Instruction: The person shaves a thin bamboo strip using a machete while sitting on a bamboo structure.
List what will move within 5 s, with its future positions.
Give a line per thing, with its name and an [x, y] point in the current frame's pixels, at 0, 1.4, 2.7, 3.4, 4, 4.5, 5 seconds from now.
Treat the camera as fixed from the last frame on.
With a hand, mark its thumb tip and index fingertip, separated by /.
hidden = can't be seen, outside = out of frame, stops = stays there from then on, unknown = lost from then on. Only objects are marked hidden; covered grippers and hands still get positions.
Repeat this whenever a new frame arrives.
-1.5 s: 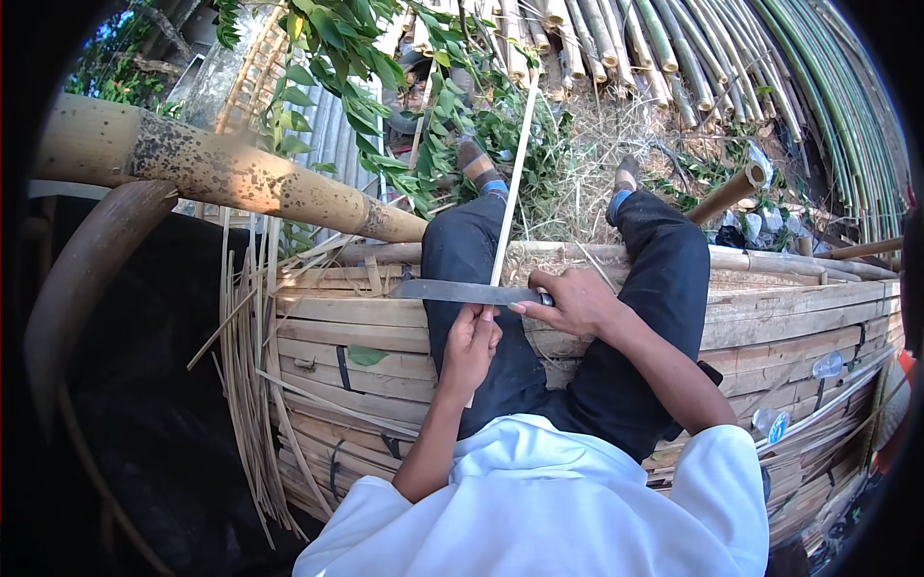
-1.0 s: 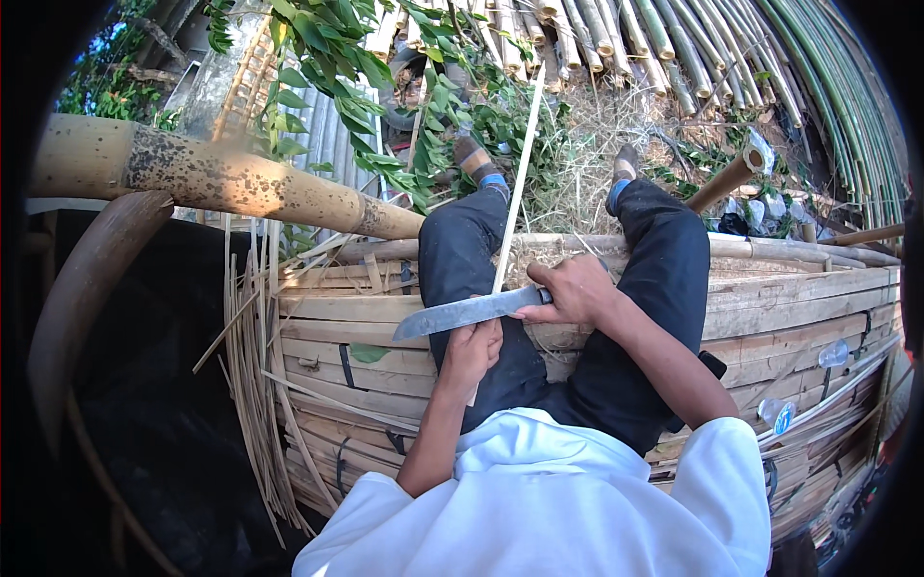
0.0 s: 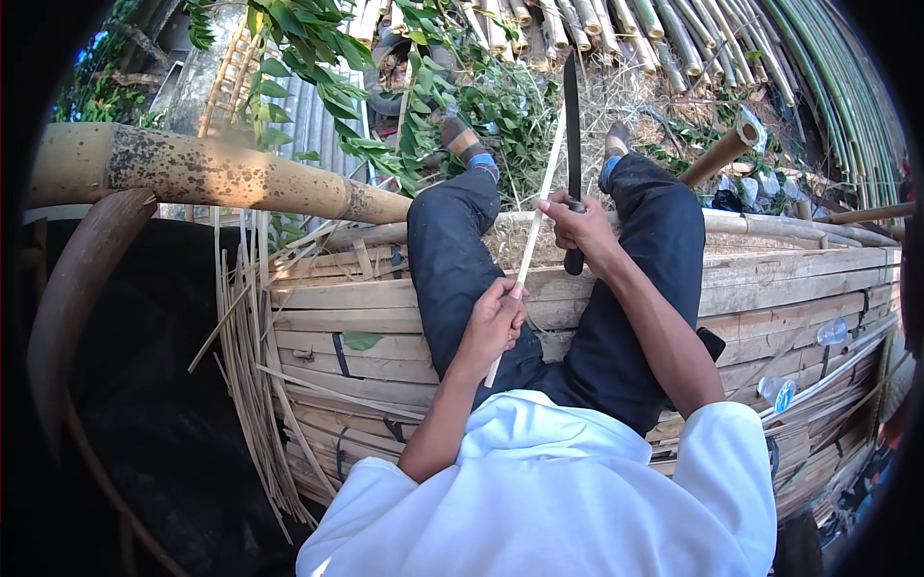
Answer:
thin bamboo strip: [533, 235] [517, 197] [497, 187] [492, 187] [511, 185] [509, 171] [509, 182]
machete with black handle: [575, 156] [482, 263] [515, 170] [505, 186] [481, 286] [522, 159] [469, 273]
left hand: [519, 285]/[524, 292] [474, 280]/[477, 315] [450, 292]/[456, 329] [444, 288]/[449, 326] [461, 284]/[467, 318] [469, 293]/[480, 316] [477, 288]/[475, 289]
right hand: [542, 197]/[552, 209] [516, 273]/[545, 258] [536, 207]/[568, 219] [534, 214]/[563, 219] [514, 286]/[537, 264] [542, 187]/[548, 216] [506, 280]/[529, 265]

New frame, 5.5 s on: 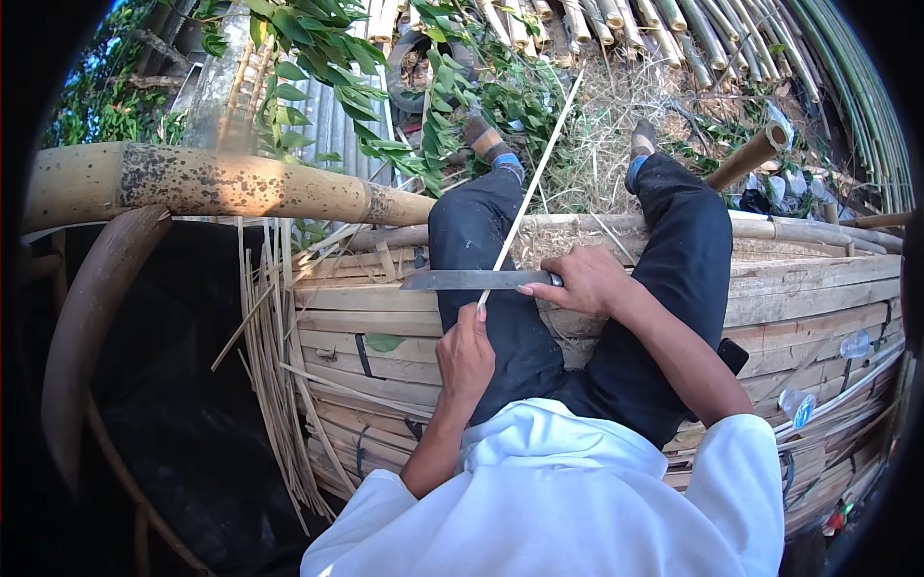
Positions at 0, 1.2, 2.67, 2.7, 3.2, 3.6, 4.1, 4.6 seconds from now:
thin bamboo strip: [525, 203] [486, 219] stops
machete with black handle: [494, 280] [491, 250] [499, 220] [496, 233] [487, 291] [487, 264] [499, 181] [502, 173]
left hand: [482, 309]/[481, 307] [468, 334]/[470, 334] stops
right hand: [526, 287]/[555, 278] [518, 265]/[554, 261] [523, 234]/[562, 242] [520, 243]/[560, 249] [513, 282]/[558, 270] [511, 261]/[559, 259] [516, 205]/[562, 211] [519, 174]/[570, 189]

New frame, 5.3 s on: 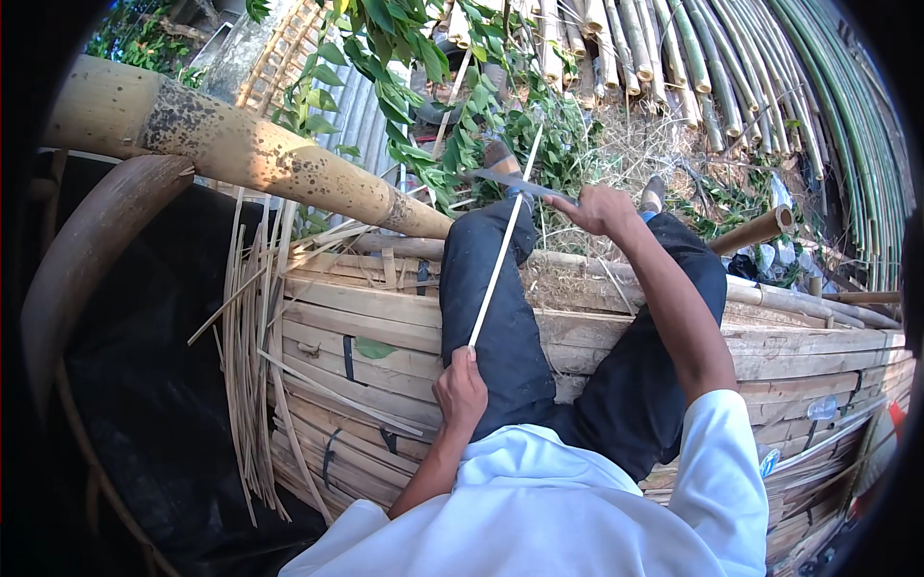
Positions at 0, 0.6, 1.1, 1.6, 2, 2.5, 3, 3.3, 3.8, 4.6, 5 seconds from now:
thin bamboo strip: [507, 241] [508, 238] [504, 228] [507, 213] [530, 209] [528, 215] [533, 204] [528, 212] [542, 211] [533, 215] [542, 221]
machete with black handle: [534, 189] [561, 159] [595, 152] [479, 287] [480, 305] [540, 204] [491, 284] [560, 181] [481, 308] [479, 293] [502, 269]
left hand: [470, 353]/[470, 352] [471, 355]/[470, 354] [466, 348]/[467, 351] [462, 314]/[475, 333] [481, 303]/[491, 320] [486, 316]/[499, 335] [481, 298]/[492, 320] [484, 313]/[498, 333] [488, 308]/[496, 331] [493, 299]/[500, 323] [492, 308]/[498, 336]
right hand: [541, 207]/[588, 222] [561, 181]/[598, 200] [602, 156]/[600, 200] [509, 292]/[526, 283] [509, 317]/[532, 289] [552, 236]/[566, 245] [521, 293]/[537, 271] [571, 209]/[575, 225] [513, 317]/[528, 290] [513, 308]/[529, 289] [535, 281]/[557, 270]

